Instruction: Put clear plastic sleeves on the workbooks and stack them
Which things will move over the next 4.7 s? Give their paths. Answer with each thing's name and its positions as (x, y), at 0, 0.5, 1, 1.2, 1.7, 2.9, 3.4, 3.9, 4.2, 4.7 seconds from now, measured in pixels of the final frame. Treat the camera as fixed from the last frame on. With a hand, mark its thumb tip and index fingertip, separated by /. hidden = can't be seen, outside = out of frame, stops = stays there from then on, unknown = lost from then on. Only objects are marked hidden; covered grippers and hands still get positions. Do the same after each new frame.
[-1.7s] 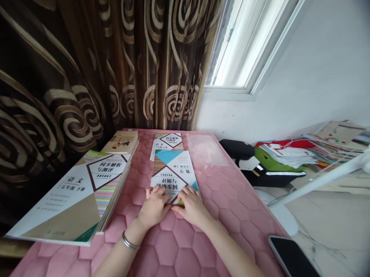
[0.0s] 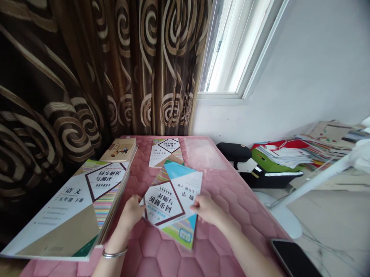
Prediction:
blue and white math workbook: (173, 200) (177, 197) (176, 185) stops
left hand: (143, 205)/(143, 203) (141, 184)/(147, 179) (148, 168)/(148, 162) (150, 171)/(152, 165) (169, 211)/(174, 211) (138, 207)/(147, 209) (150, 207)/(157, 210) (173, 209)/(176, 212) (172, 209)/(176, 211) (155, 208)/(160, 207)
right hand: (192, 209)/(193, 211) (208, 190)/(206, 189) (206, 197)/(205, 193) (206, 196)/(202, 188) (205, 197)/(201, 189) (210, 209)/(200, 207) (212, 209)/(202, 209) (203, 211)/(198, 210) (174, 210)/(176, 211) (190, 209)/(184, 208)

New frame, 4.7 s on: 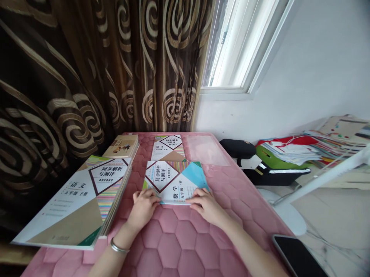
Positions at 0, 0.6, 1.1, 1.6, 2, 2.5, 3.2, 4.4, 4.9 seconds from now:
blue and white math workbook: (176, 181) (176, 181) (176, 181) (175, 201) (165, 213) (173, 187) (173, 184) stops
left hand: (157, 202)/(162, 202) (141, 199)/(153, 200) (180, 205)/(184, 206) (179, 231)/(179, 233) (135, 223)/(142, 221) (145, 185)/(149, 185) (185, 222)/(185, 206) (175, 200)/(177, 210) (176, 201)/(177, 206)
right hand: (191, 204)/(185, 203) (214, 205)/(203, 205) (208, 203)/(202, 206) (189, 186)/(187, 179) (183, 198)/(189, 199) (191, 182)/(196, 191) (191, 180)/(194, 186) (194, 181)/(189, 186) (195, 194)/(191, 186)

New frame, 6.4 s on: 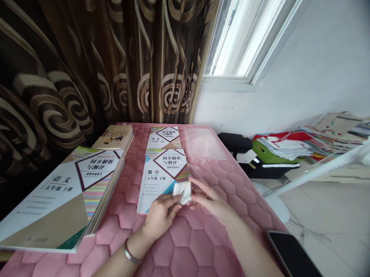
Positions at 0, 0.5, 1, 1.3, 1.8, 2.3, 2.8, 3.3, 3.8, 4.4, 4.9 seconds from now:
left hand: (181, 206)/(184, 196) (179, 202)/(182, 195) (177, 200)/(182, 195) (176, 199)/(182, 194) (176, 204)/(188, 196) (181, 205)/(194, 200) (182, 209)/(195, 204) (183, 211)/(187, 200) (180, 204)/(189, 197) (178, 203)/(184, 201) (175, 200)/(177, 200)
right hand: (191, 195)/(188, 177) (189, 196)/(186, 178) (187, 195)/(185, 181) (191, 200)/(185, 184) (190, 198)/(186, 183) (190, 201)/(191, 199) (189, 203)/(193, 202) (194, 205)/(194, 205) (194, 197)/(197, 204) (192, 193)/(189, 198) (185, 194)/(185, 188)

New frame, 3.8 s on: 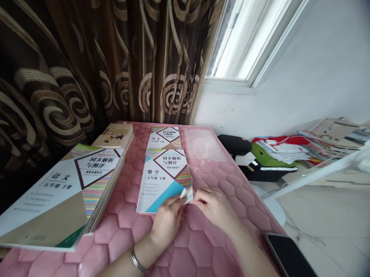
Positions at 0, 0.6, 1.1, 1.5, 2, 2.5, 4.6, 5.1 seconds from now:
blue and white math workbook: (165, 178) (165, 179) (165, 179) (165, 179) (167, 179) (167, 179) (169, 174) (175, 167)
left hand: (180, 204)/(189, 197) (178, 203)/(184, 201) (175, 201)/(177, 200) (175, 200)/(176, 199) (160, 214)/(167, 204) (153, 213)/(162, 205) (147, 179)/(138, 163) (145, 180)/(149, 177)
right hand: (194, 198)/(197, 205) (192, 193)/(190, 199) (186, 195)/(185, 189) (186, 192)/(183, 188) (203, 210)/(201, 212) (177, 215)/(180, 211) (195, 183)/(191, 184) (198, 180)/(192, 181)

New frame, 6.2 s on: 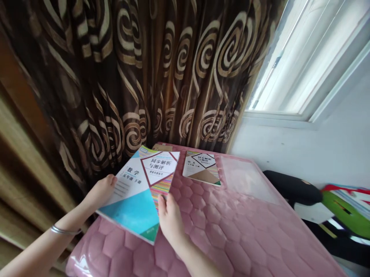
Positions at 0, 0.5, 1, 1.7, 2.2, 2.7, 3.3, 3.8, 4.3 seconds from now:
blue and white math workbook: (141, 189) (134, 191) (133, 190) stops
clear plastic sleeve: (246, 179) (246, 179) (246, 179) (246, 179) (248, 177) (256, 184) (263, 205) (259, 212) (357, 218)
left hand: (115, 178)/(117, 182) (110, 184)/(111, 181) (109, 185)/(112, 184) (190, 214)/(196, 210) (195, 209)/(194, 198) (197, 209)/(194, 198) (196, 208)/(194, 198) (196, 208)/(194, 199) (188, 197)/(188, 196)
right hand: (161, 196)/(157, 198) (148, 198)/(151, 193) (148, 201)/(159, 190) (208, 208)/(201, 210) (250, 196)/(242, 187) (259, 200)/(249, 191) (273, 223)/(269, 212) (285, 219)/(284, 221) (331, 152)/(318, 146)

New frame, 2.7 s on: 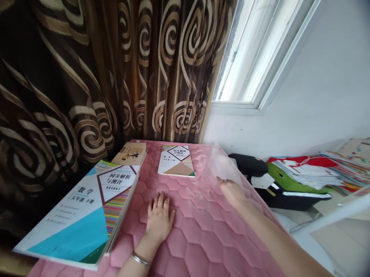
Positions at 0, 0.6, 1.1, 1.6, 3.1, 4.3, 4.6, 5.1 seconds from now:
tan and white Chinese workbook: (176, 160) (176, 160) (176, 160) (176, 160) (176, 160) (176, 156) (176, 154) (215, 204)
clear plastic sleeve: (223, 171) (230, 191) (227, 197) (300, 197) (186, 207) (177, 217) stops
left hand: (171, 210)/(169, 198) (170, 208)/(168, 198) (171, 209)/(169, 199) (161, 199)/(162, 198) unknown
right hand: (226, 186)/(217, 179) (238, 206)/(234, 196) (246, 199)/(245, 200) (279, 137)/(268, 132) (234, 205)/(235, 197) unknown

